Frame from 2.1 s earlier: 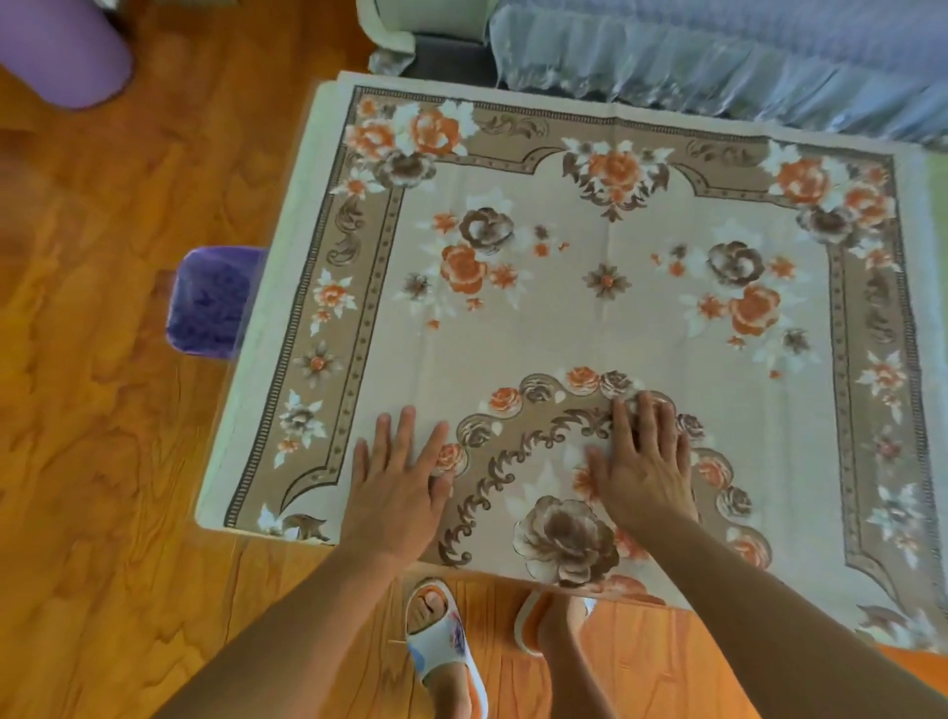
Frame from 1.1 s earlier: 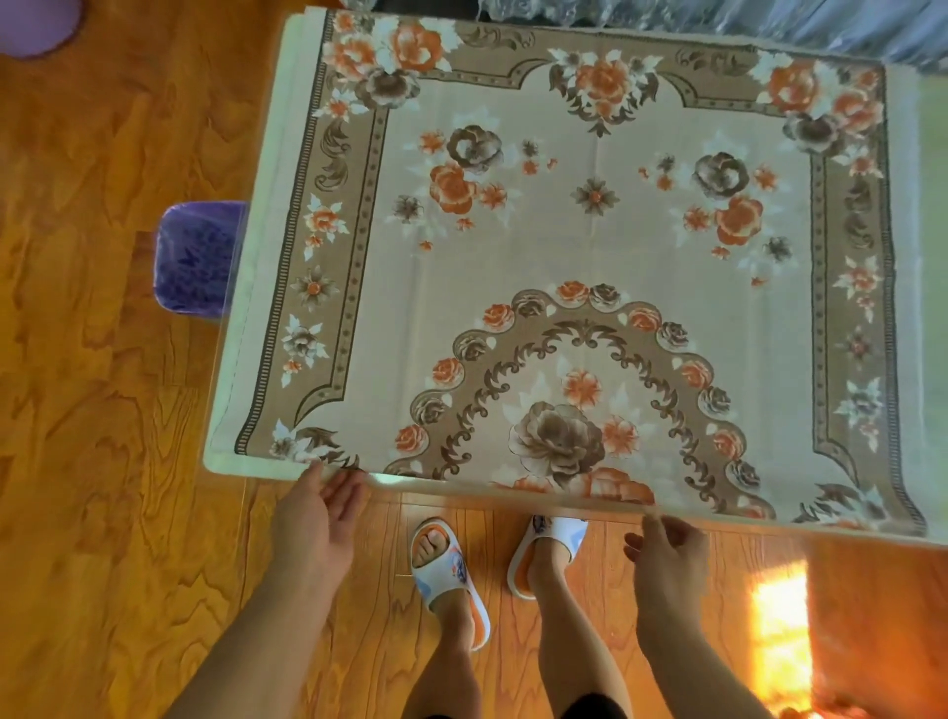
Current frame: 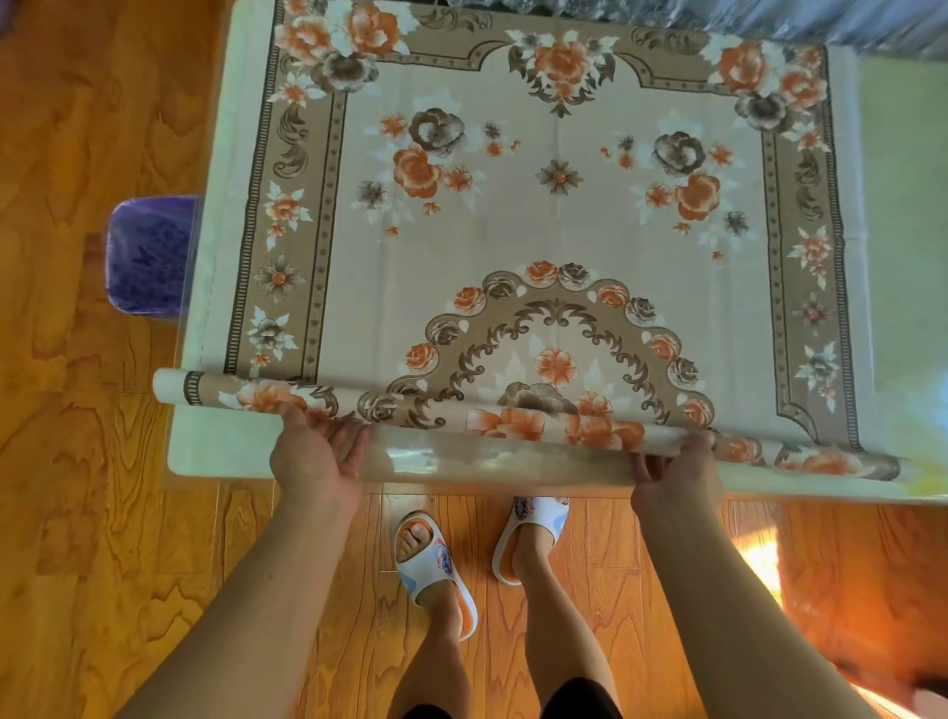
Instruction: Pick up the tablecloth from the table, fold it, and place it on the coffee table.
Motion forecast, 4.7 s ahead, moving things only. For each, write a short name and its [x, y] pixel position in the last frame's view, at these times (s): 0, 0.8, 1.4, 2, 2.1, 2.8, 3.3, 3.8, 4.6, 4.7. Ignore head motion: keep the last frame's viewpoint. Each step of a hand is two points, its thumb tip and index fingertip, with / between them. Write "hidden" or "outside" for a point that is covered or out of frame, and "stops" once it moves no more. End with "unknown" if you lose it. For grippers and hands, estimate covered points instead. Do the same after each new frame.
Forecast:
floral beige and brown tablecloth: [554, 240] [557, 233] outside [572, 235] [573, 242] [539, 251] [579, 288] [568, 283] [527, 224] [522, 218]
left hand: [295, 401]/[330, 405] [313, 380]/[326, 380] unknown
right hand: [693, 421]/[677, 428] [715, 413]/[708, 405] outside [714, 431]/[712, 434] [714, 428]/[712, 434] [738, 431]/[736, 438] [736, 534]/[734, 528] [560, 266]/[569, 241] [410, 125]/[441, 93] [376, 121]/[405, 82]

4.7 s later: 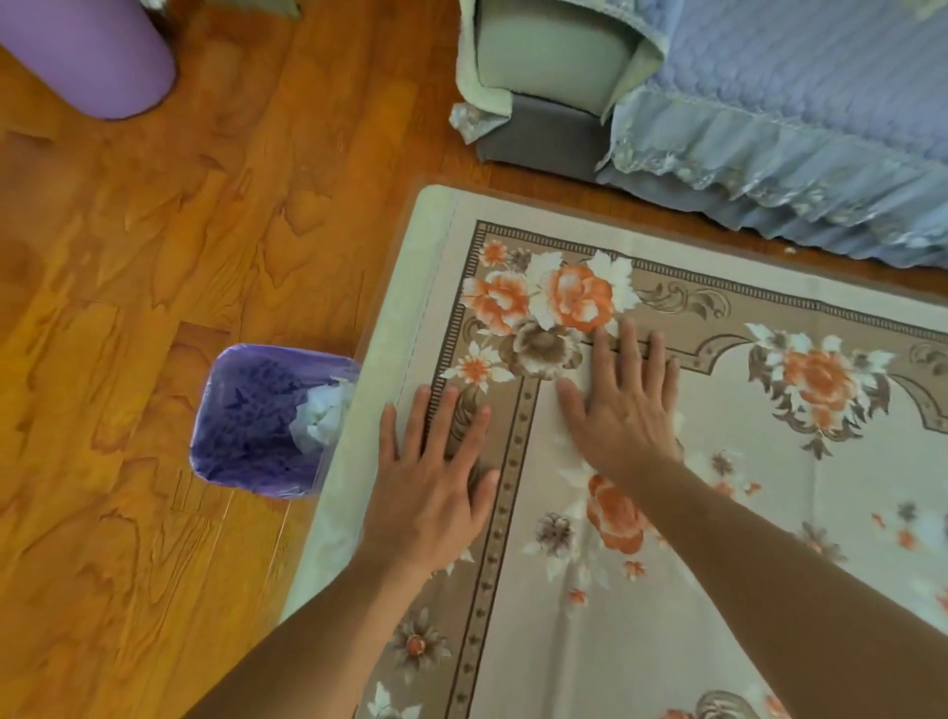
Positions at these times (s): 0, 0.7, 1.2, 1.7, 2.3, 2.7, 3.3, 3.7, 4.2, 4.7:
floral beige and brown tablecloth: [733, 526] [639, 495] [653, 493] [652, 494] [740, 564] [740, 564] [746, 571] [760, 612] [748, 584] [768, 596]
left hand: [492, 469]/[478, 407] [443, 452]/[459, 406] [443, 447]/[459, 403] [444, 451]/[458, 402] [445, 441]/[448, 392] outside outside outside outside outside
right hand: [569, 376]/[608, 326] [511, 218]/[526, 190] [507, 217]/[530, 212] [516, 203]/[532, 217] [574, 558]/[599, 492] [612, 661]/[629, 582] outside outside outside outside

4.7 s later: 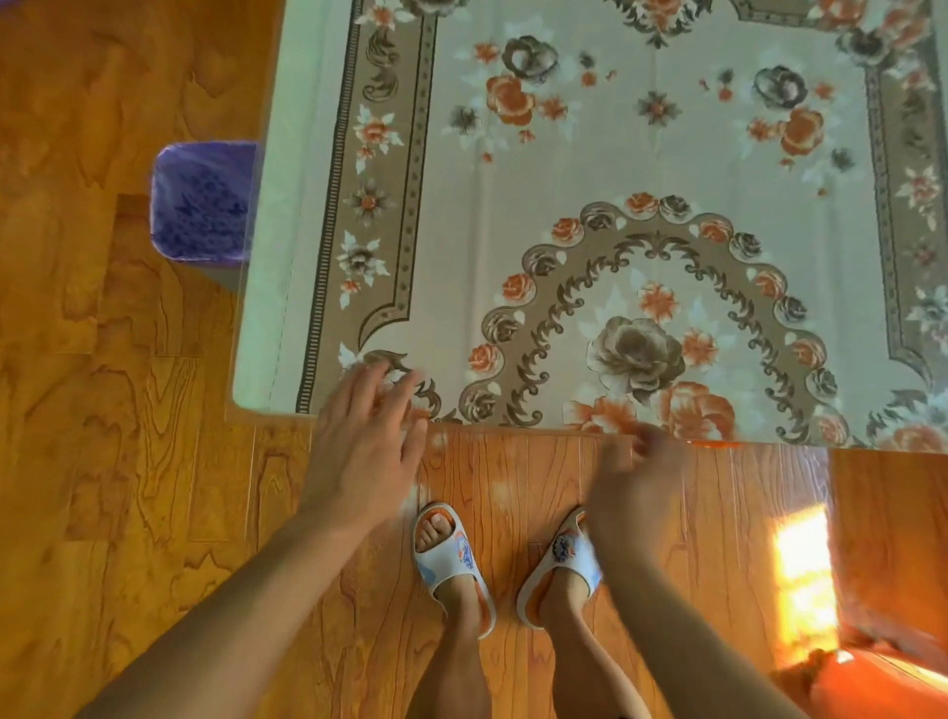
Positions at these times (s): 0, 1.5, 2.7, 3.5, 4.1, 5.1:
floral beige and brown tablecloth: [634, 208] [592, 212] [575, 204] [486, 199] [487, 197] [495, 206]
left hand: [424, 417]/[416, 377] [602, 456]/[582, 389] [462, 392]/[456, 366] [235, 387]/[268, 389] [280, 359]/[272, 378] [312, 388]/[289, 364]
right hand: [622, 436]/[621, 425] [945, 455]/[938, 463] [770, 233]/[753, 233] [307, 383]/[307, 369] [603, 426]/[625, 398] [642, 397]/[632, 395]

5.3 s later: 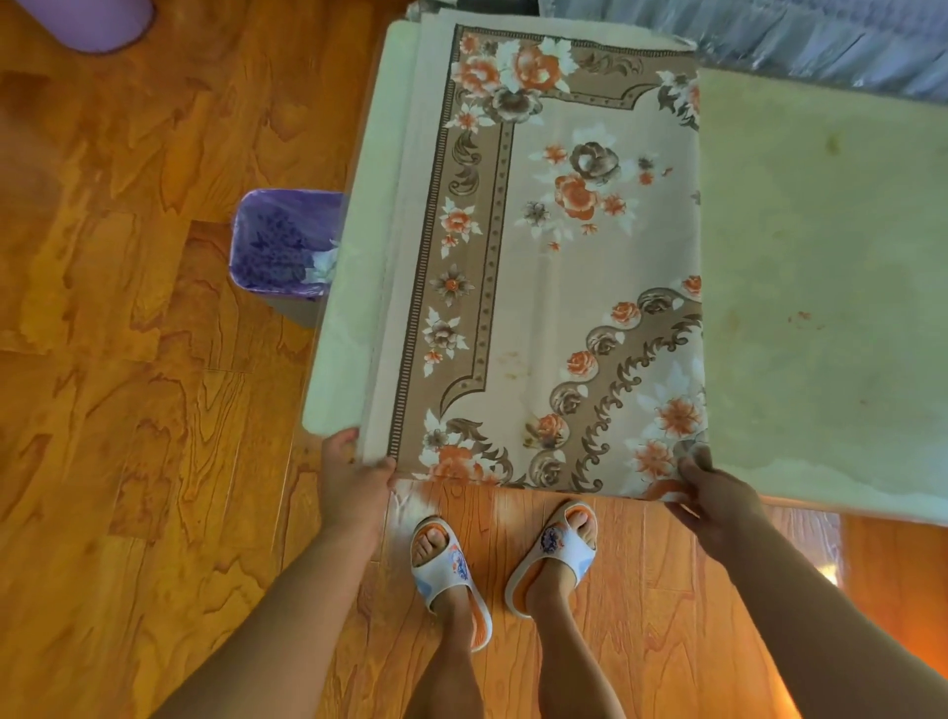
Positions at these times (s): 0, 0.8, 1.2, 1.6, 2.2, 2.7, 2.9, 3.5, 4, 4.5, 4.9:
floral beige and brown tablecloth: [545, 264] [547, 272] [539, 272] [538, 268] [599, 253] outside outside outside [647, 242] [627, 253] [598, 265]
left hand: [389, 462]/[360, 429] [365, 436]/[387, 456] [368, 466]/[375, 471] [372, 453]/[378, 453] [117, 0]/outside unknown
right hand: [677, 461]/[676, 458] [679, 492]/[678, 487] [694, 483]/[679, 481] [676, 486]/[669, 479] outside unknown

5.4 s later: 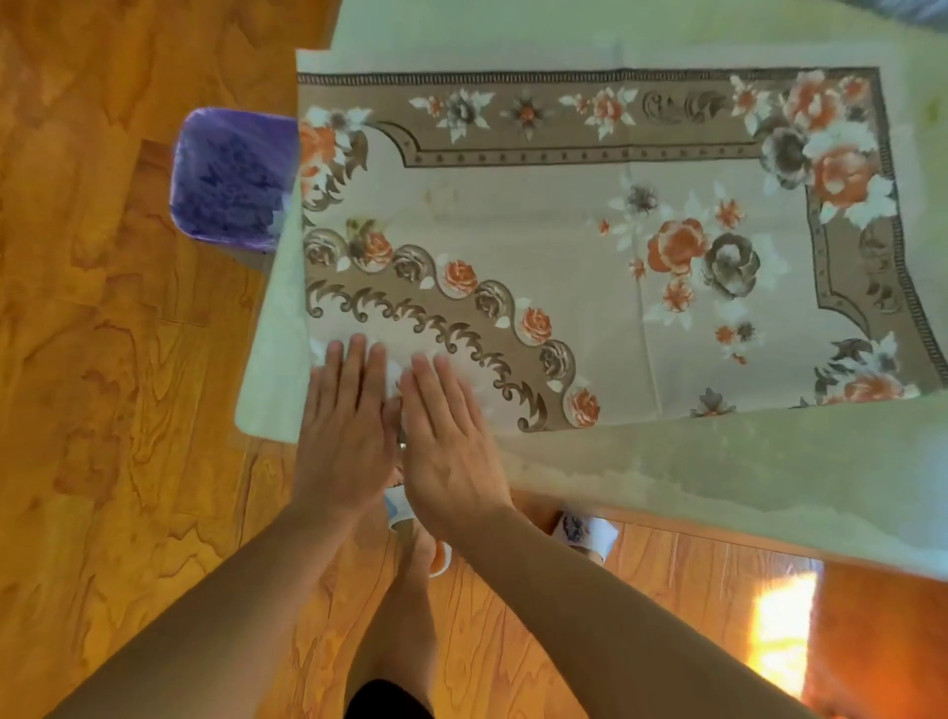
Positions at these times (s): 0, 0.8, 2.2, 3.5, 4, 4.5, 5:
floral beige and brown tablecloth: [607, 240] [607, 240] [725, 249] [682, 238] [701, 235] [656, 241] [621, 238]
left hand: [394, 403]/[369, 349] [585, 360]/[573, 314] [642, 360]/[614, 311] stops
right hand: [418, 429]/[414, 369] [647, 374]/[656, 322] outside outside outside outside outside

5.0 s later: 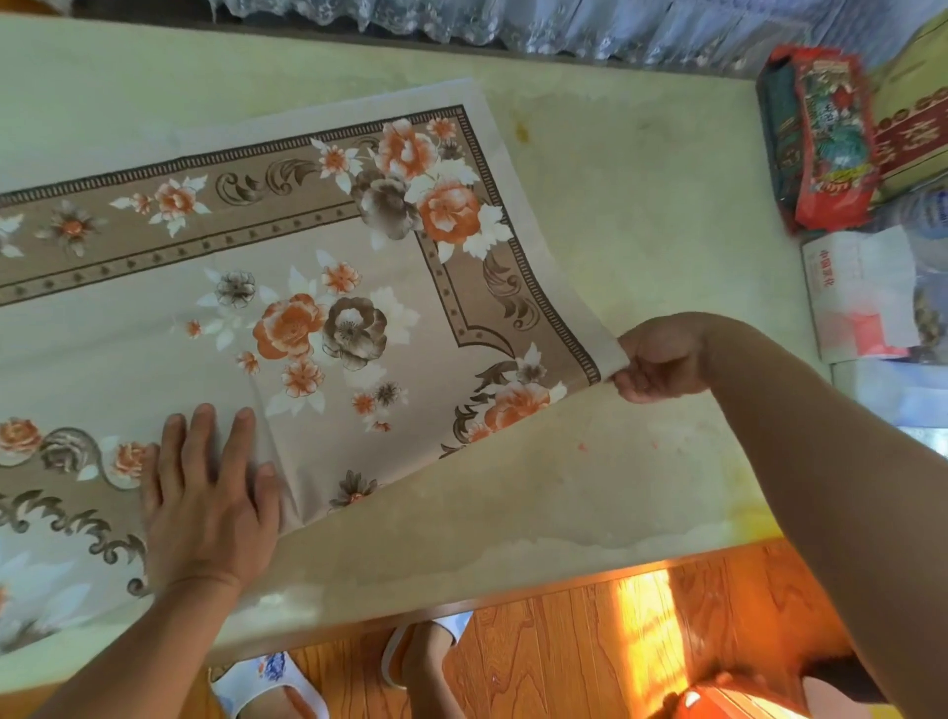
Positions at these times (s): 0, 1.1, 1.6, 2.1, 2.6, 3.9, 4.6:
floral beige and brown tablecloth: [259, 319] [247, 335] stops
left hand: [262, 463]/[232, 415] [254, 458]/[233, 411] [251, 463]/[230, 413] [251, 463]/[228, 413] [255, 462]/[236, 411] outside outside
right hand: [603, 375]/[597, 372] [285, 449]/[286, 391] [546, 360]/[564, 309] [330, 385]/[339, 326] [555, 331]/[567, 294] outside outside

